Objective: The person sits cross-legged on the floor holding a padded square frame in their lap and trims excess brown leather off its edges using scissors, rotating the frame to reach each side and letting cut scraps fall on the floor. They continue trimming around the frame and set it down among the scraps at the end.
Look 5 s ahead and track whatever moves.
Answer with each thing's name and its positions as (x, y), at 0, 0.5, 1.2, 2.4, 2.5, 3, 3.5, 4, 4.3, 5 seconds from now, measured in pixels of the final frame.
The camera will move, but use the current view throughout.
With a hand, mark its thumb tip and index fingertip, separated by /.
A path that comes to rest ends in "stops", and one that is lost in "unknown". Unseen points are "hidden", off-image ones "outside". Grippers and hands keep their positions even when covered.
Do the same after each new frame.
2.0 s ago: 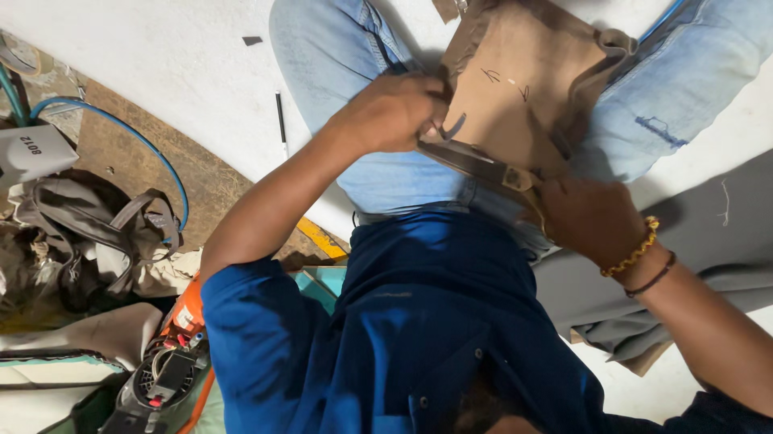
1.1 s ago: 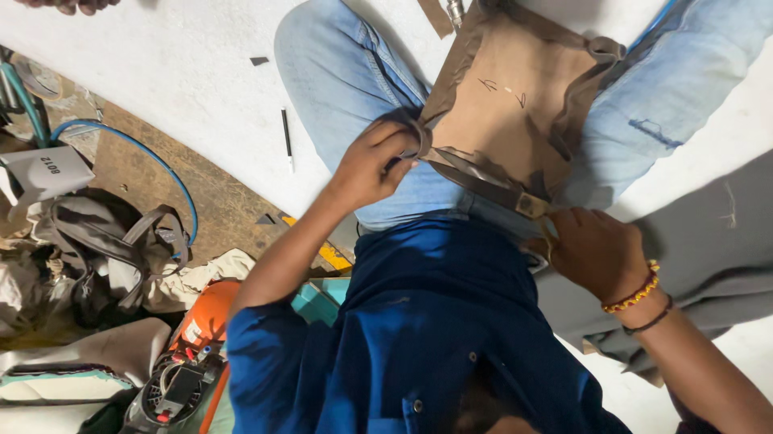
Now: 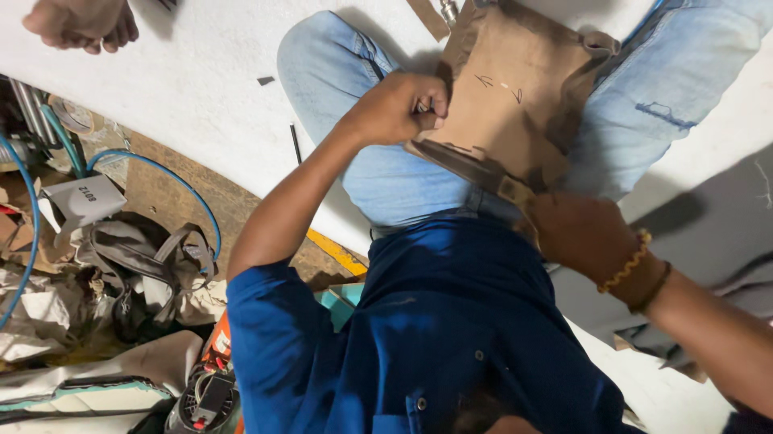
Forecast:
brass-handled scissors: (501, 184) (596, 260) (553, 257) (583, 214) (587, 214) (590, 191) (589, 185) (588, 159) (594, 158) (598, 116)
square frame padded with brown leather: (510, 94) (508, 102) (546, 117) (547, 100) (545, 98) (545, 96) (545, 94) (541, 92) (540, 93) (521, 86)
left hand: (439, 123)/(439, 112) (502, 166)/(546, 146) (585, 163)/(581, 157) (566, 169)/(562, 167) (563, 168)/(558, 162) (553, 165)/(556, 163) (538, 137)/(538, 141) (539, 133)/(545, 139) (539, 126)/(541, 131) (530, 106)/(533, 110)
right hand: (514, 230)/(540, 216) (591, 316)/(586, 325) (560, 300)/(527, 309) (582, 242)/(570, 272) (595, 242)/(574, 277) (591, 215)/(575, 242) (613, 208)/(567, 246) (596, 179)/(571, 213) (622, 172)/(572, 209) (613, 119)/(584, 153)

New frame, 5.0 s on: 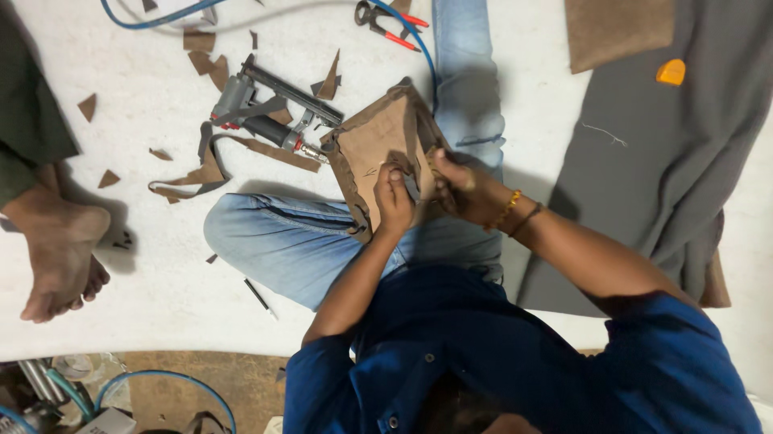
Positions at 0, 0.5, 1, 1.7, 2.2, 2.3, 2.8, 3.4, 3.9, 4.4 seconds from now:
brass-handled scissors: (431, 154) (451, 174) (430, 141) (430, 139) (449, 168) (464, 171) (528, 168) (515, 152) (558, 163) (557, 173)
square frame padded with brown leather: (384, 162) (391, 162) (388, 165) (388, 172) (392, 170) (395, 170) (395, 164) (347, 134) (399, 140) (395, 130)
left hand: (397, 171)/(405, 171) (418, 104)/(392, 106) (394, 94)/(392, 106) (397, 104)/(396, 114) (384, 95)/(386, 112) (378, 83)/(375, 100) (413, 82)/(402, 67) (240, 79)/(232, 73) (356, 138)/(343, 120) (463, 129)/(456, 120)
right hand: (438, 151)/(444, 180) (467, 173)/(463, 211) (440, 133)/(442, 166) (438, 140)/(444, 176) (457, 209)/(446, 196) (478, 206)/(479, 215) (521, 204)/(530, 218) (508, 196)/(512, 208) (540, 211)/(556, 216) (562, 207)/(598, 183)

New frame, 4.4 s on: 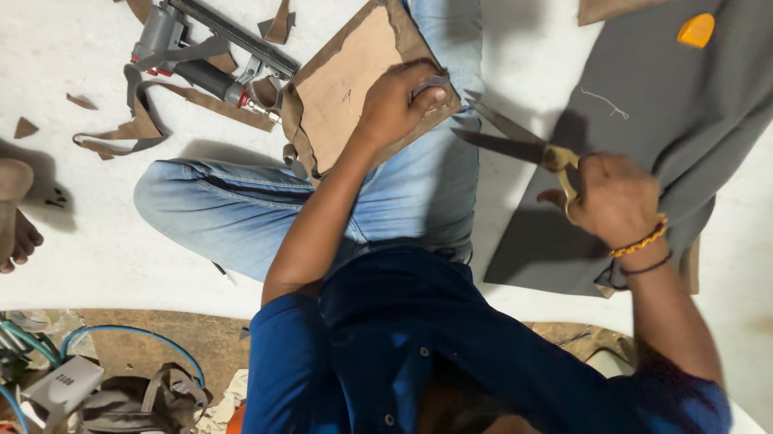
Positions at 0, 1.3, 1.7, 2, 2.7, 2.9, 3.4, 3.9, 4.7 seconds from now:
brass-handled scissors: (541, 153) (529, 111) (544, 109) (541, 97) (481, 97) (490, 103) (467, 114) (508, 108) (539, 124)
left hand: (439, 92)/(433, 79) (439, 104)/(429, 88) (449, 125)/(436, 104) (434, 110)/(425, 97) (457, 87)/(456, 77) (449, 74)/(445, 65) (427, 59)/(426, 44) (269, 103)/(263, 88) (301, 39)/(286, 27)
right hand: (541, 193)/(585, 170) (556, 147)/(596, 106) (577, 134)/(615, 94) (586, 116)/(612, 74) (530, 93)/(541, 71) (546, 85)/(562, 78) (510, 126)/(531, 99) (525, 155)/(552, 139) (510, 171)/(525, 179)

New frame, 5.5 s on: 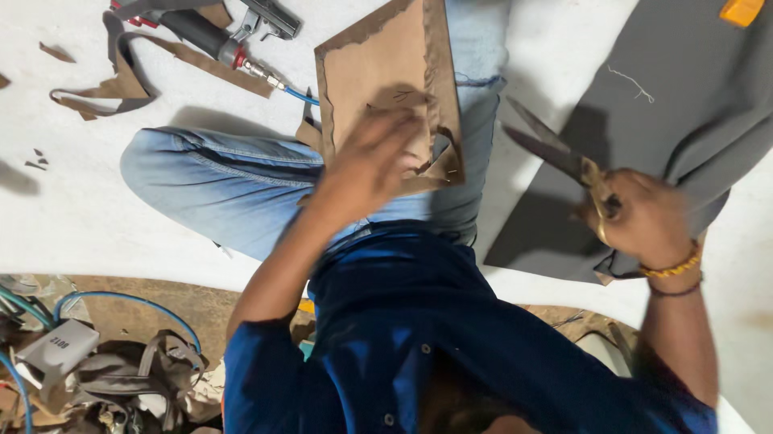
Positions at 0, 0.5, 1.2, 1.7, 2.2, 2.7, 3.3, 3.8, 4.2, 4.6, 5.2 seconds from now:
brass-handled scissors: (577, 166) (547, 169) (535, 163) (574, 173) (483, 168) (427, 167) (444, 167) (410, 173) (390, 176) (397, 178) (405, 176)
square frame padded with brown leather: (386, 96) (381, 93) (381, 95) (379, 101) (381, 102) (375, 94) (357, 98) (356, 97) (348, 98) (355, 97) (348, 117)
left hand: (406, 160)/(409, 120) (448, 162)/(450, 153) (464, 129)/(464, 119) (420, 155)/(409, 147) (353, 206)/(350, 173) (336, 205)/(336, 196) (309, 193)/(309, 182) (314, 202)/(309, 195) (317, 206)/(297, 186) (302, 197)/(301, 177) (291, 199)/(287, 182)
right hand: (572, 212)/(607, 197) (585, 220)/(619, 173) (574, 185)/(606, 160) (605, 215)/(650, 174) (530, 205)/(555, 163) (468, 193)/(478, 151) (478, 197)/(501, 161) (448, 202)/(455, 162) (426, 203)/(430, 170) (435, 200)/(444, 175) (441, 201)/(459, 177)

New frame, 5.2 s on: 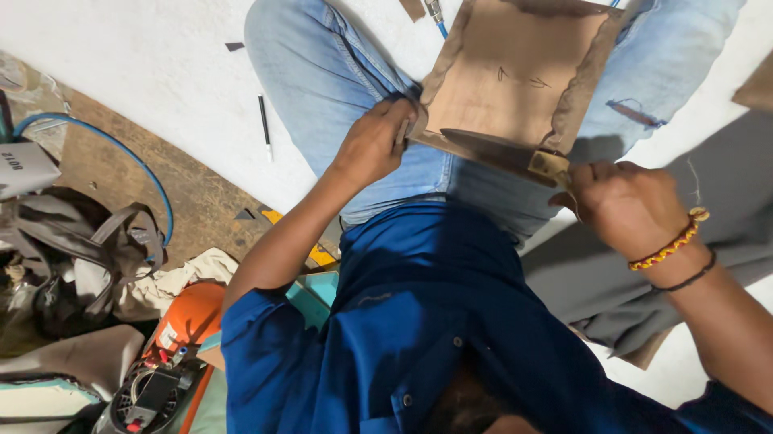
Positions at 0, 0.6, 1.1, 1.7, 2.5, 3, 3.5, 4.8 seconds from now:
brass-handled scissors: (531, 163) (509, 158) (507, 170) (500, 178) (468, 156) (478, 166) (683, 159) (660, 120)
square frame padded with brown leather: (517, 82) (517, 76) (511, 77) (504, 78) (507, 76) (498, 75) (500, 78) outside
left hand: (400, 132)/(412, 113) (424, 100)/(436, 86) (429, 93)/(446, 84) (401, 136)/(415, 117) (430, 122)/(437, 111) (442, 100)/(446, 97) outside outside
right hand: (556, 200)/(590, 186) (525, 207)/(552, 167) (519, 218)/(539, 174) (503, 222)/(533, 191) (465, 202)/(500, 171) (487, 200)/(514, 194) (616, 184)/(626, 204) (652, 3)/(659, 6)

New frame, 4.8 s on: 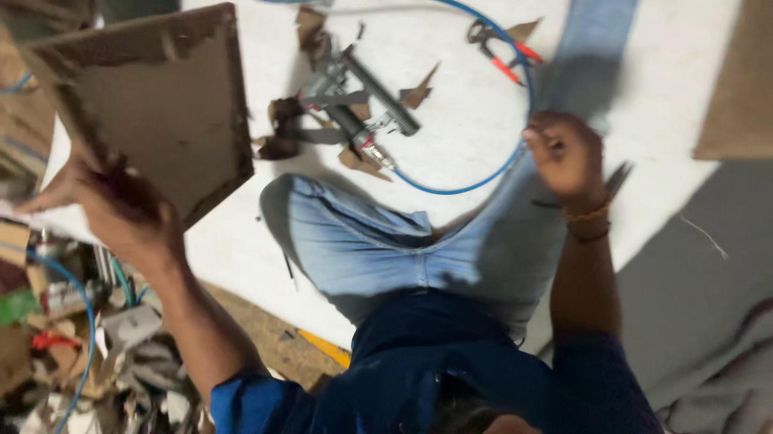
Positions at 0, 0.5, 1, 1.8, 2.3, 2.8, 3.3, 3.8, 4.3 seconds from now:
brass-handled scissors: (614, 187) (614, 187) (614, 187) (614, 187) (593, 219) (618, 276) (554, 284) (534, 267) (563, 276)
square frame padded with brown leather: (147, 115) (228, 220) (221, 232) (228, 241) stops
square frame padded with brown leather, with circled mark: hidden hidden outside (444, 169) (445, 176) (447, 183) (446, 187) (447, 181) (442, 171)
left hand: (131, 192)/(89, 161) (260, 252)/(251, 255) (272, 195)/(258, 186) (436, 258)/(446, 245) (495, 263)/(505, 239) (495, 260)/(497, 248) (495, 261)/(495, 252) (496, 250)/(494, 241) (454, 197)/(452, 192)

